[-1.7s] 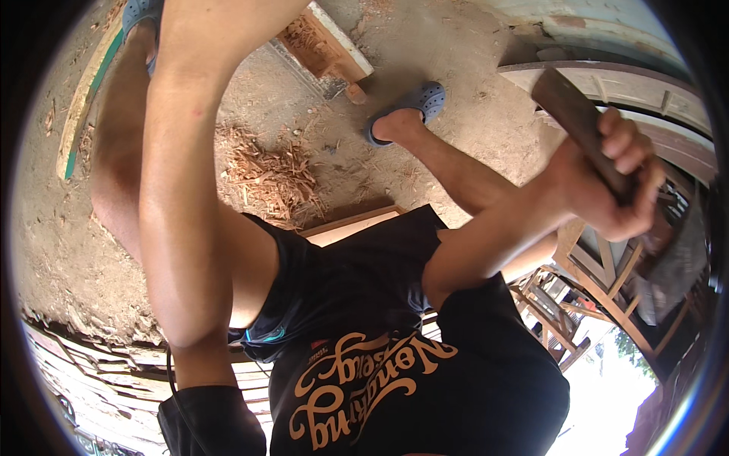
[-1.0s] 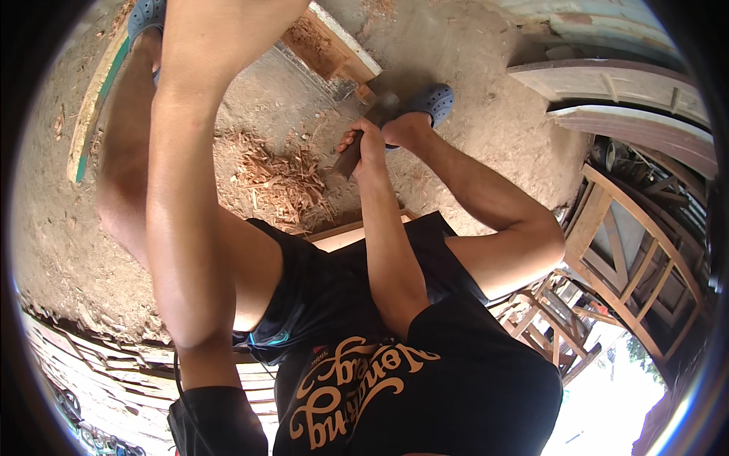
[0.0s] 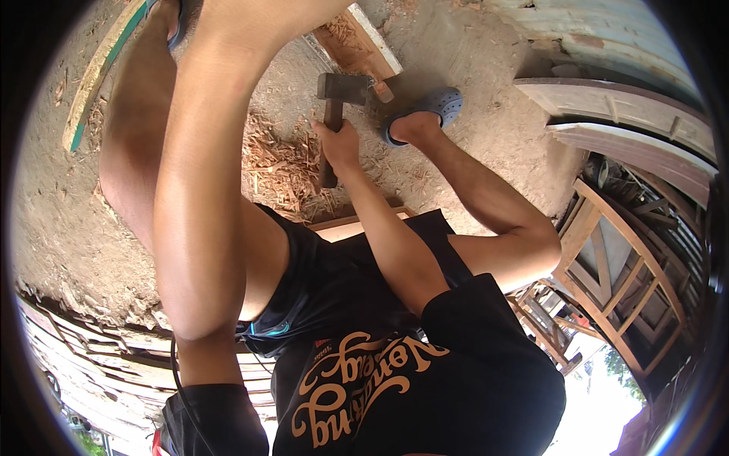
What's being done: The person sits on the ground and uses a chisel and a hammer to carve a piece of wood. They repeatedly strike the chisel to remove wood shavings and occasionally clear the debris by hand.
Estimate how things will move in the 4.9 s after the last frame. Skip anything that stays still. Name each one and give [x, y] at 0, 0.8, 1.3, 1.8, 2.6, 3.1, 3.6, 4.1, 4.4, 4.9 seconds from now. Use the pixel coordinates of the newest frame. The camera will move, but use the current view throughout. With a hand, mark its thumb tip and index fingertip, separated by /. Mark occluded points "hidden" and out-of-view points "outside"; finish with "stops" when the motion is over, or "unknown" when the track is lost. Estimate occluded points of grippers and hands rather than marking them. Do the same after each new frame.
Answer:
wooden-handled hatchet hammer: [334, 112] [569, 108] [382, 123] [402, 114] [382, 111] [352, 119] [613, 197] [390, 133] [389, 133] [584, 115]
right hand: [318, 123]/[326, 129] [589, 120]/[587, 117] [380, 124]/[377, 120] [391, 113]/[395, 122] [375, 101]/[365, 111] [344, 122]/[346, 133] [639, 209]/[626, 205] [387, 120]/[383, 127] [394, 125]/[392, 133] [599, 82]/[579, 78]

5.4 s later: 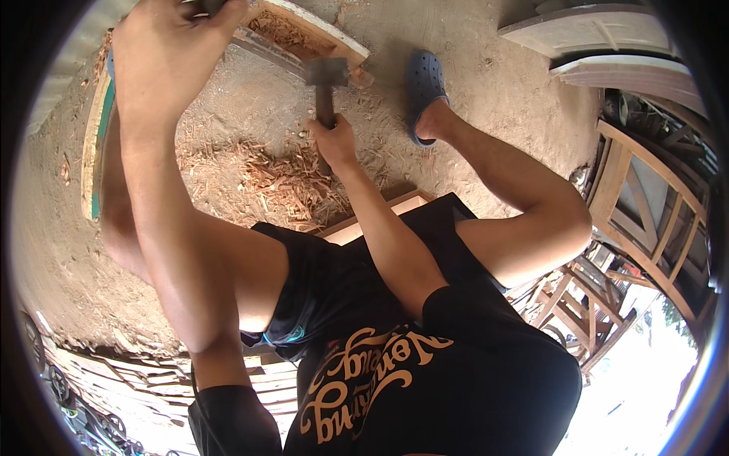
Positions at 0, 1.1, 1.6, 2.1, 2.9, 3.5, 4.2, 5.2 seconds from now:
wooden-handled hatchet hammer: [325, 103] outside [328, 120] [343, 135] [547, 66] [349, 138] [618, 44] [302, 149]
chisel with frayed handle: [207, 7] [130, 5] [144, 1] outside outside outside [185, 3] [190, 2]
left hand: [221, 4]/outside [154, 1]/[139, 3] outside/[159, 15] [217, 2]/[187, 17] outside/[189, 11] [221, 7]/[186, 25] [232, 4]/[200, 17] [237, 3]/[205, 10]

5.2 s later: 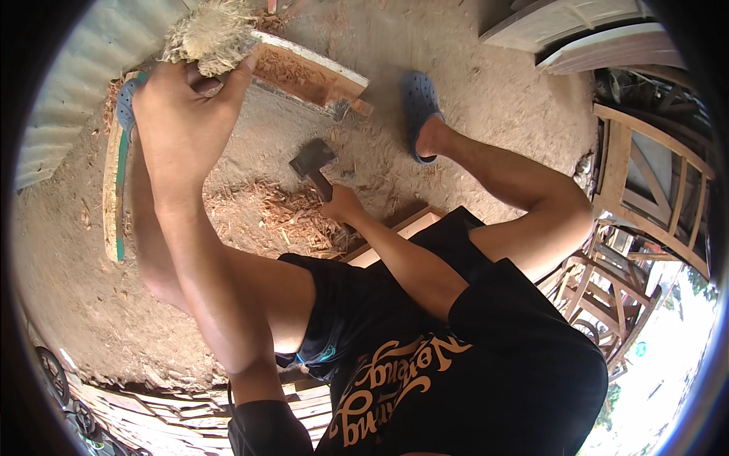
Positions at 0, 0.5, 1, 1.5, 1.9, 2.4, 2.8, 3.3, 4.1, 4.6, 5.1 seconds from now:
wooden-handled hatchet hammer: [320, 180] [401, 69] [344, 140] [324, 171] [393, 38] [360, 138] [327, 180] [322, 186] [332, 184] [330, 185] [325, 183]
chisel with frayed handle: [210, 55] [222, 47] [238, 46] [217, 56] [220, 52] [249, 46] [261, 46] [367, 95] [298, 79] [300, 113] [307, 144]
hollowed white wooden block: [287, 71] [287, 71] [287, 71] [287, 71] [287, 71] [287, 71] [287, 71] [287, 71] [288, 61] [262, 87] [262, 87]
left hand: [253, 56]/[223, 61] [252, 57]/[228, 57] [269, 54]/[241, 53] [250, 65]/[230, 57] [251, 63]/[227, 63] [278, 59]/[253, 53] [288, 61]/[263, 60] [374, 108]/[370, 100] [326, 82]/[316, 75] [325, 118]/[315, 110] [322, 155]/[318, 141]
right hand: [324, 207]/[331, 200] [370, 22]/[375, 40] [330, 156]/[343, 164] [311, 179]/[314, 186] [358, 61]/[360, 59] [340, 158]/[343, 158] [316, 210]/[325, 213] [316, 214]/[326, 209] [344, 135]/[361, 111] [328, 198]/[346, 177] [330, 204]/[336, 188]

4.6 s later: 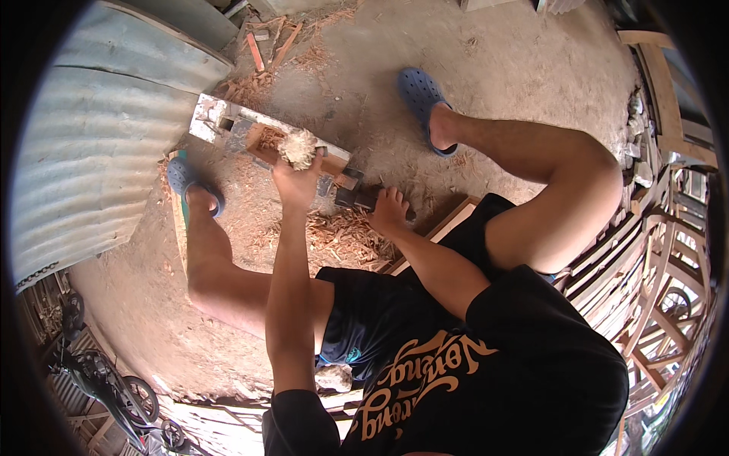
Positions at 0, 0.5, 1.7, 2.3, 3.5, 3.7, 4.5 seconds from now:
wooden-handled hatchet hammer: [367, 201] [361, 200] [412, 185] [447, 129] [416, 186] [412, 186] [361, 129]
chisel with frayed handle: [298, 153] [319, 174] [354, 168] [349, 161] [373, 182] [370, 174] [316, 153]
left hand: [321, 150]/[311, 145] [335, 180]/[329, 168] [358, 182]/[352, 172] [359, 173]/[346, 166] [387, 196]/[391, 187] [370, 179]/[368, 168] [333, 161]/[326, 148]
right hand: [369, 213]/[381, 189] [371, 218]/[376, 202] [387, 218]/[397, 217] [422, 173]/[429, 139] [407, 209]/[414, 209] [403, 209]/[410, 209] [366, 161]/[382, 157]

